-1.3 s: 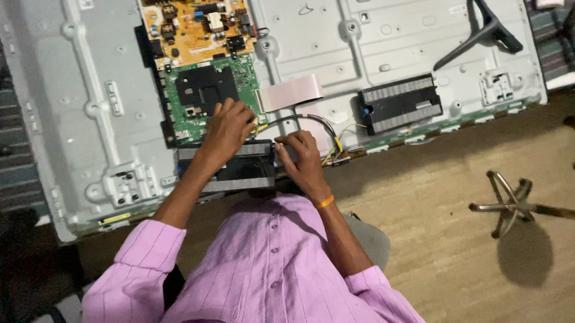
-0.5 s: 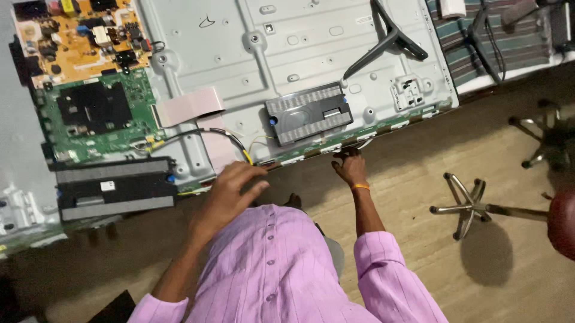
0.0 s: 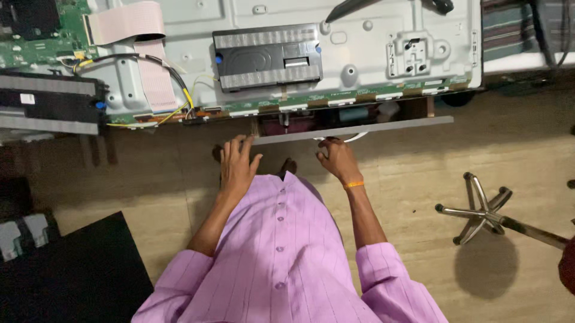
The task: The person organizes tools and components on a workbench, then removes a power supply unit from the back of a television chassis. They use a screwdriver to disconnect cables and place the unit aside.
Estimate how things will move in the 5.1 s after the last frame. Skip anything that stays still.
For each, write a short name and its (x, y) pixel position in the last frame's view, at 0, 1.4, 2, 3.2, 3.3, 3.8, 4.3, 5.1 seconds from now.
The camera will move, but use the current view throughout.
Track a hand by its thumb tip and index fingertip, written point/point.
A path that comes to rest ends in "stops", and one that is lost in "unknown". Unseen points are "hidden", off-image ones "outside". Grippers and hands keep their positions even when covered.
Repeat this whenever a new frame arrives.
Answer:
wooden drawer with grey front: (346, 121) (341, 147) (341, 147) (341, 147) (341, 147) (347, 147) (354, 134) hidden
red and black metal pry tool: hidden hidden hidden hidden (376, 143) (380, 133) (298, 104) (148, 49)
left hand: (260, 157)/(252, 138) (265, 212)/(258, 200) (264, 212)/(258, 201) (262, 212)/(255, 200) (262, 212)/(256, 200) (268, 209)/(258, 195) (268, 173)/(255, 159) (120, 83)/(100, 75)
right hand: (317, 150)/(320, 143) (303, 153)/(302, 151) (367, 141)/(368, 136) (394, 135)/(393, 132) (383, 137)/(381, 133) (386, 140)/(385, 132) (313, 135)/(302, 114) (158, 56)/(152, 47)

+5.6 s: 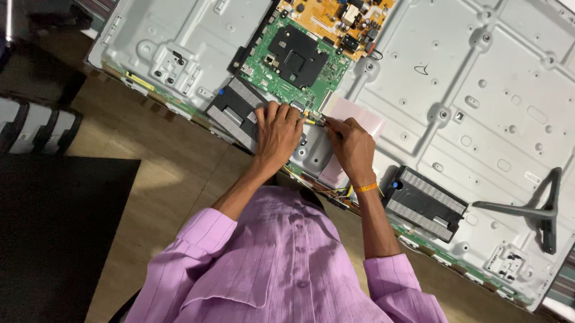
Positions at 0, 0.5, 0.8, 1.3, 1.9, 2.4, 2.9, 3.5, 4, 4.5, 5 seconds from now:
red and black metal pry tool: (327, 121) (324, 120) (325, 117) (327, 117) (325, 116) (326, 111) (324, 110) (324, 112) (325, 114) (325, 108) (324, 105)
left hand: (305, 120)/(295, 118) (304, 125)/(297, 122) (303, 127)/(297, 123) (303, 128)/(297, 123) (301, 128)/(295, 123) (300, 127)/(295, 125) (301, 129)/(296, 126) (301, 128)/(294, 125) (298, 133)/(296, 120) (304, 133)/(298, 125) (304, 132)/(300, 124)
right hand: (328, 130)/(328, 119) (328, 128)/(325, 122) (331, 122)/(328, 122) (326, 124)/(324, 118) (325, 123)/(323, 118) (325, 118)/(323, 114) (325, 116)/(322, 112) (324, 119)/(320, 115) (319, 123)/(321, 119) (321, 118)/(319, 111) (322, 112)/(320, 108)

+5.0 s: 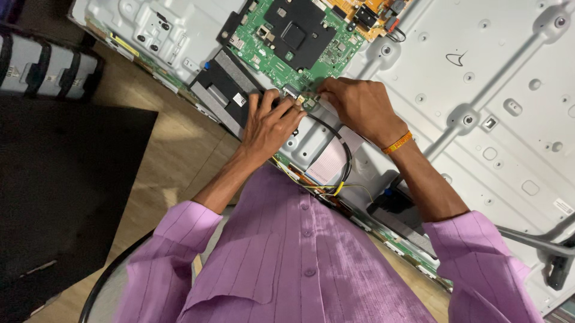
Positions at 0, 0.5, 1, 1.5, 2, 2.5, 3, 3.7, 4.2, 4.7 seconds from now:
black speaker box with white label: (232, 96) (232, 96) (232, 96) (232, 96) (232, 96) (241, 105) (254, 137) (269, 193) (405, 121) (266, 165)
red and black metal pry tool: (319, 95) (319, 99) (316, 92) (317, 91) (324, 86) (439, 186) (435, 194) (428, 173) stops
left hand: (302, 117)/(298, 107) (306, 121)/(298, 105) (305, 120)/(298, 106) (297, 108)/(291, 105) (294, 109)/(290, 98) (232, 142)/(268, 88) (254, 177)/(272, 99) (289, 214)/(281, 148) (340, 150)/(345, 118) (241, 155)/(240, 143)
right hand: (323, 98)/(323, 92) (321, 100)/(325, 95) (318, 94)/(324, 88) (316, 91)/(320, 85) (325, 88)/(329, 79) (425, 174)/(437, 171) (430, 194)/(435, 184) (330, 162)/(330, 135) (418, 162)/(429, 145) (346, 159)/(345, 142)

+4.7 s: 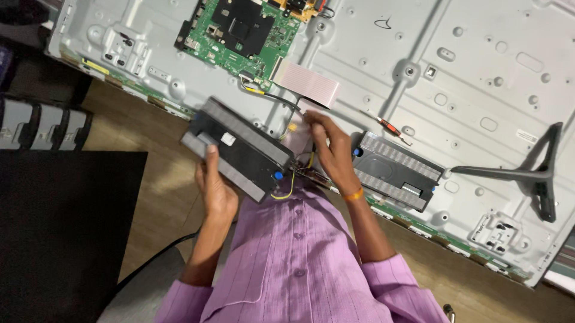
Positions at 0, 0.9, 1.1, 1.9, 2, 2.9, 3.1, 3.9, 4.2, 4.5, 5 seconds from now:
black speaker box with white label: (237, 150) (246, 129) (269, 132) (349, 109) (389, 121) (393, 184) (373, 180) (239, 148) (272, 142) (331, 146) (316, 122)
black speaker box with grey strips: (398, 171) (398, 171) (398, 171) (398, 171) (398, 171) (398, 156) (390, 151) hidden hidden hidden hidden
black Y-shaped TV stand leg: (541, 177) (541, 177) (541, 177) (541, 177) (541, 177) (541, 177) (541, 177) outside outside outside outside
black cable with yellow ends: (292, 105) (267, 123) (255, 130) (266, 128) (263, 132) (294, 109) (294, 109) hidden hidden hidden hidden
left hand: (215, 148)/(214, 141) (239, 147)/(224, 140) (255, 148)/(258, 150) (257, 134)/(295, 142) (266, 138)/(292, 140) (366, 180)/(353, 158) (332, 169)/(328, 149) (239, 166)/(228, 153) (267, 161)/(262, 153) (288, 161)/(290, 149) (276, 136)/(270, 123)
right hand: (312, 131)/(308, 117) (278, 150)/(278, 133) (272, 167)/(265, 146) (388, 127)/(395, 116) (427, 146)/(432, 137) (420, 198)/(428, 189) (433, 204)/(444, 189) outside outside outside (565, 143)/outside

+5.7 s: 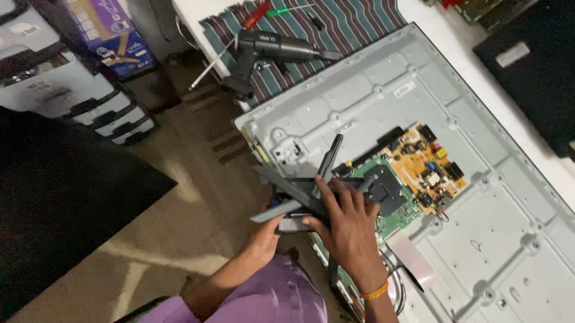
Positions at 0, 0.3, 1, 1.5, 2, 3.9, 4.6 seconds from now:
black speaker box with white label: (310, 205) (301, 178) outside outside outside hidden hidden
black Y-shaped TV stand leg: (314, 199) (310, 181) outside outside outside hidden hidden
black Y-shaped TV stand leg: (304, 203) (293, 170) outside outside outside hidden hidden
black cordless air blower: (270, 49) (270, 49) (270, 49) (270, 49) (270, 49) (270, 49) (281, 62)
left hand: (283, 219)/(283, 207) (259, 196)/(263, 187) outside outside outside outside (277, 89)/(286, 57)
right hand: (308, 221)/(322, 179) (333, 185)/(345, 156) (320, 89)/(325, 85) (326, 56)/(337, 62) outside outside (269, 68)/(280, 58)

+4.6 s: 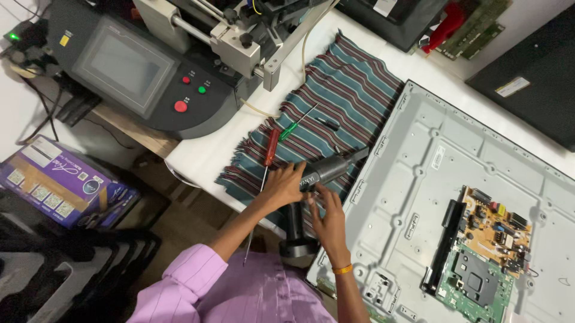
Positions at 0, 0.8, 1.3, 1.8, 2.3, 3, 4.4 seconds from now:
black cordless air blower: (310, 178) (236, 146) (234, 152) stops
small black cylindrical part: hidden (312, 183) (304, 192) (287, 187) (304, 183) (289, 186) hidden
small black cylindrical part: (334, 150) (334, 150) (334, 150) (334, 150) (339, 156) (298, 182) hidden
left hand: (312, 199)/(302, 159) (242, 159)/(222, 136) (305, 198)/(309, 183) (281, 179)/(293, 176) (305, 169)/(313, 168) (288, 174)/(294, 169) (304, 137)/(295, 119)
right hand: (310, 199)/(316, 183) (314, 192)/(314, 178) (314, 192)/(308, 190) (308, 188)/(313, 182) (333, 153)/(336, 143) (326, 123)/(320, 114) (308, 109)/(293, 106)

